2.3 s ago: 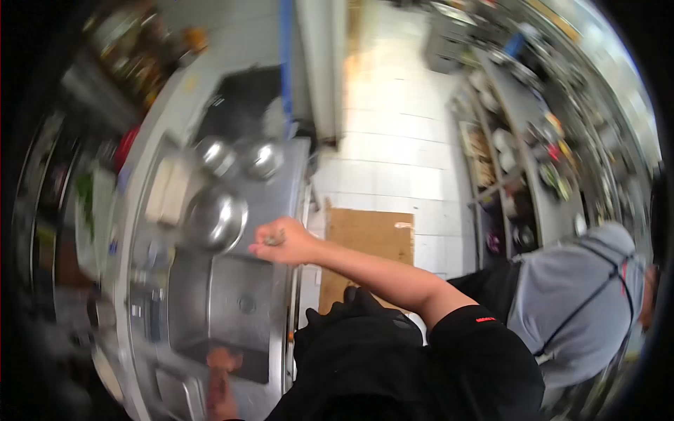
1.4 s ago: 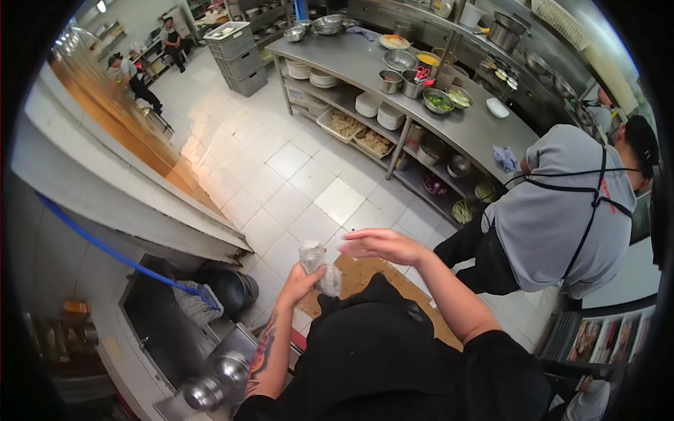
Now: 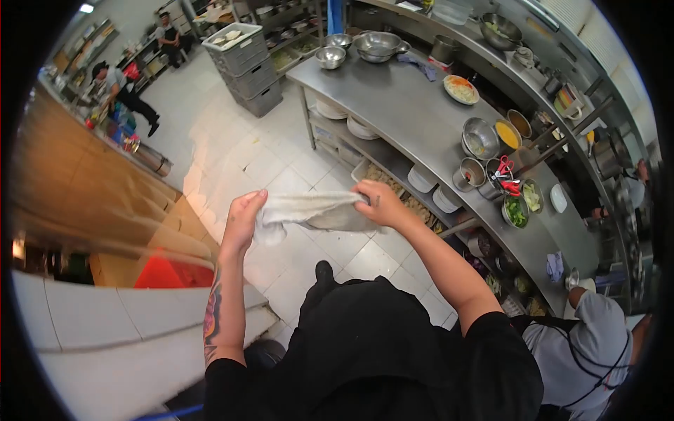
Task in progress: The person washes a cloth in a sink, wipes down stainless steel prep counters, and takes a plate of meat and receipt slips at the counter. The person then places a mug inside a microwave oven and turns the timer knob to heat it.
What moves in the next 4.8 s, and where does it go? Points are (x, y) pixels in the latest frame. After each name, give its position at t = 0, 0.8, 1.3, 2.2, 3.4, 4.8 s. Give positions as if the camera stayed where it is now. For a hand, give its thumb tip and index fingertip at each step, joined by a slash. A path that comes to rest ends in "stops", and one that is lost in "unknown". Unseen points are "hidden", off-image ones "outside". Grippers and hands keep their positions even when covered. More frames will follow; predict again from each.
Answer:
white cleaning cloth: (312, 212) (316, 161) (381, 66) (386, 118) (414, 102) (422, 139)
left hand: (264, 189)/(274, 201) (285, 130)/(277, 145) (340, 39)/(339, 45) (339, 116)/(341, 113) (381, 73)/(383, 76) (466, 175)/(458, 175)
right hand: (357, 198)/(355, 191) (365, 142)/(360, 146) (436, 67)/(431, 67) (406, 160)/(408, 161) (395, 106)/(399, 105) (403, 138)/(417, 129)

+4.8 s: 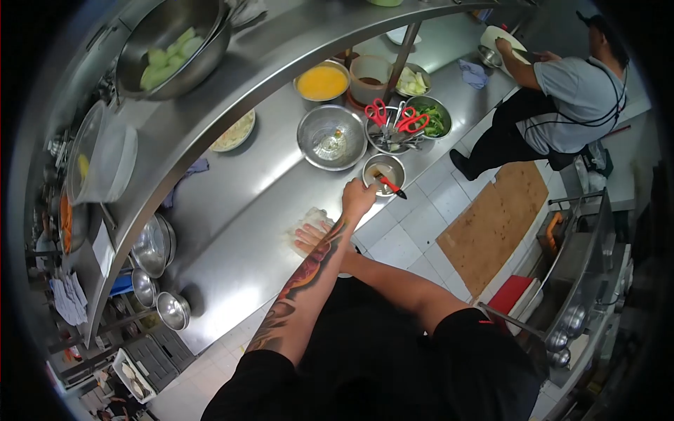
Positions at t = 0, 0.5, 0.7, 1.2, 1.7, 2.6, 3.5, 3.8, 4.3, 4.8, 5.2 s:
white cleaning cloth: (313, 232) (363, 197) (382, 185) (464, 186) (409, 250) (218, 294) (259, 282) (317, 225) (200, 343) (189, 275) (241, 266)
small steel pot with red brush: (383, 175) (388, 181) (372, 195) (376, 190) (374, 172) stops
small empty steel bowl: (173, 310) (173, 310) (173, 310) (173, 310) (173, 310) (173, 310) (173, 309) (173, 313) (151, 348) (177, 378) (169, 357)
left hand: (374, 182)/(365, 187) (369, 190)/(364, 196) (353, 203)/(349, 208) (361, 198)/(356, 204) (361, 187)/(357, 189) (248, 381)/(251, 376) (170, 317)/(174, 317) (175, 324)/(177, 321) (156, 359)/(156, 353) (184, 387)/(182, 380) (174, 367)/(174, 360)
right hand: (310, 259)/(298, 236) (344, 199)/(342, 178) (373, 192)/(374, 170) (470, 175)/(469, 179) (405, 235)/(395, 224) (213, 323)/(199, 313) (251, 313)/(233, 302) (277, 255)/(274, 236) (186, 356)/(180, 348) (172, 305)/(164, 296) (195, 347)/(185, 345)

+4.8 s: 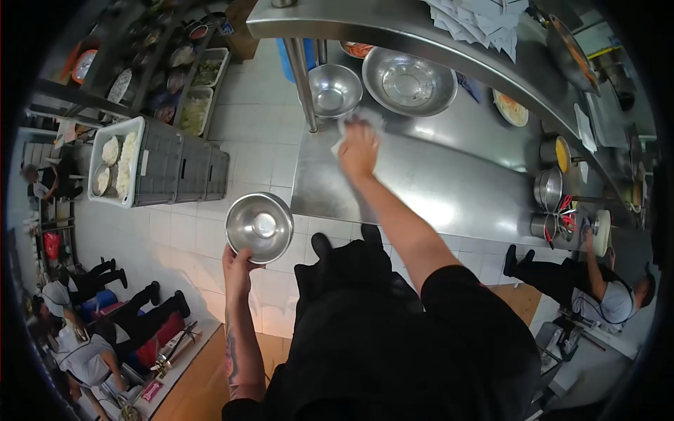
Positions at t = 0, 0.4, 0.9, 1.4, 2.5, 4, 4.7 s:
white cleaning cloth: (358, 134) (422, 182) (480, 235) (418, 256) (479, 200) stops
small empty steel bowl: (259, 227) (294, 193) (337, 150) stops
left hand: (248, 244)/(247, 232) (279, 211)/(280, 200) (326, 172)/(325, 173) (447, 266)/(461, 247) (323, 299)/(318, 281) (304, 354)/(300, 349) (201, 360)/(200, 359)
right hand: (343, 143)/(345, 125) (316, 208)/(306, 195) (474, 250)/(483, 235) (443, 259)/(440, 242) (447, 322)/(447, 313) (357, 252)/(344, 241) (205, 231)/(201, 229)

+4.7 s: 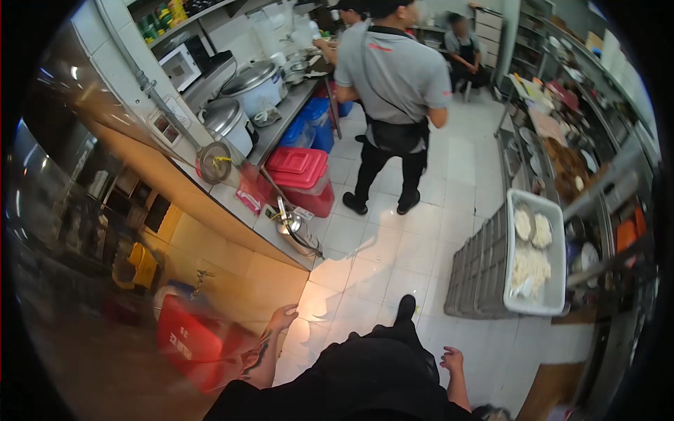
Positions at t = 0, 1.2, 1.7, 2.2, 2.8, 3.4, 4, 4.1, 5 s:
white plate of pork belly: hidden hidden (468, 56) (468, 56) (468, 56) (468, 56) (468, 56) (468, 56) (305, 116)
left hand: (298, 312)/(297, 304) (322, 208)/(322, 206) (337, 268)/(341, 266) (338, 233)/(345, 231) (339, 257)/(344, 255) (387, 128)/(389, 130) (324, 105)/(338, 105) (321, 105)/(333, 107) (309, 134)/(305, 130)
right hand: (444, 356)/(444, 346) (451, 239)/(450, 240) (461, 232)/(461, 224) (450, 304)/(452, 297) (397, 354)/(403, 355) (448, 321)/(451, 315) (452, 306)/(455, 306) (441, 301)/(443, 300) (446, 323)/(449, 319)

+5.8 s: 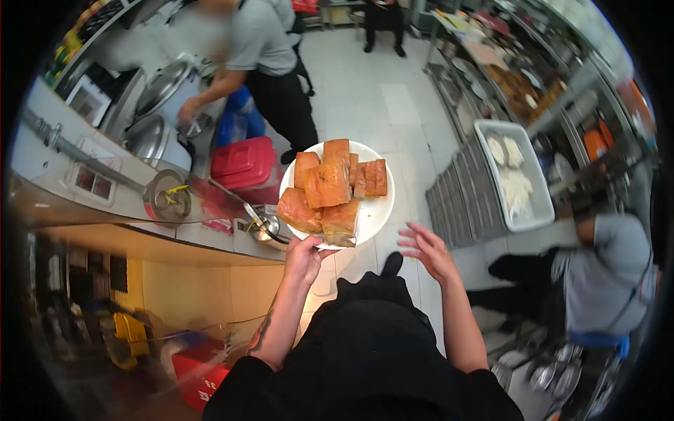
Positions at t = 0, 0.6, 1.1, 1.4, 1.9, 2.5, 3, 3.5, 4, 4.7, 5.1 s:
white plate of pork belly: (336, 194) (397, 321) (483, 415) outside outside outside outside outside outside hidden hidden
left hand: (318, 235)/(319, 218) (352, 319)/(361, 300) (435, 399)/(445, 383) outside outside (532, 414)/(542, 410) unknown
right hand: (419, 236)/(411, 224) (411, 339)/(422, 312) (464, 417)/(479, 399) outside outside outside outside outside outside outside unknown

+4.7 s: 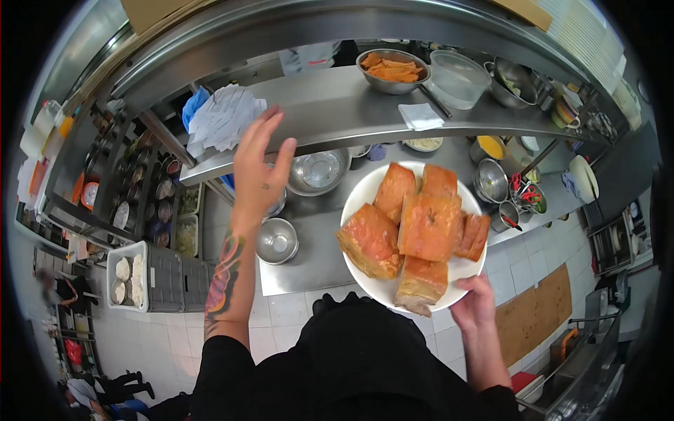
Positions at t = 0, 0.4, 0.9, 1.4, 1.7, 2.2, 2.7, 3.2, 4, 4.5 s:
white plate of pork belly: (414, 236) (333, 168) (305, 120) (305, 116) (306, 113) (243, 109) (236, 105) (242, 102) stops
stack of receipt slips on a spike: (225, 118) (226, 114) (212, 115) (228, 125) (229, 162) (201, 236) (221, 238) (278, 226) (357, 101) (362, 94)
left hand: (294, 137)/(285, 110) (247, 141)/(249, 122) (228, 141)/(229, 122) (207, 97)/(214, 97) (189, 130)/(200, 134) (162, 218)/(171, 226) (185, 215)/(195, 223) (241, 194)/(251, 204) (343, 61)/(347, 65) (345, 60)/(341, 56)
right hand: (462, 280)/(458, 245) (407, 208)/(396, 178) (353, 148)/(350, 136) (354, 141)/(345, 137) (357, 130)/(348, 134) (275, 124)/(269, 132) (262, 117)/(257, 122) (467, 95)/(479, 79) (482, 85)/(488, 79) (492, 92)/(495, 81)

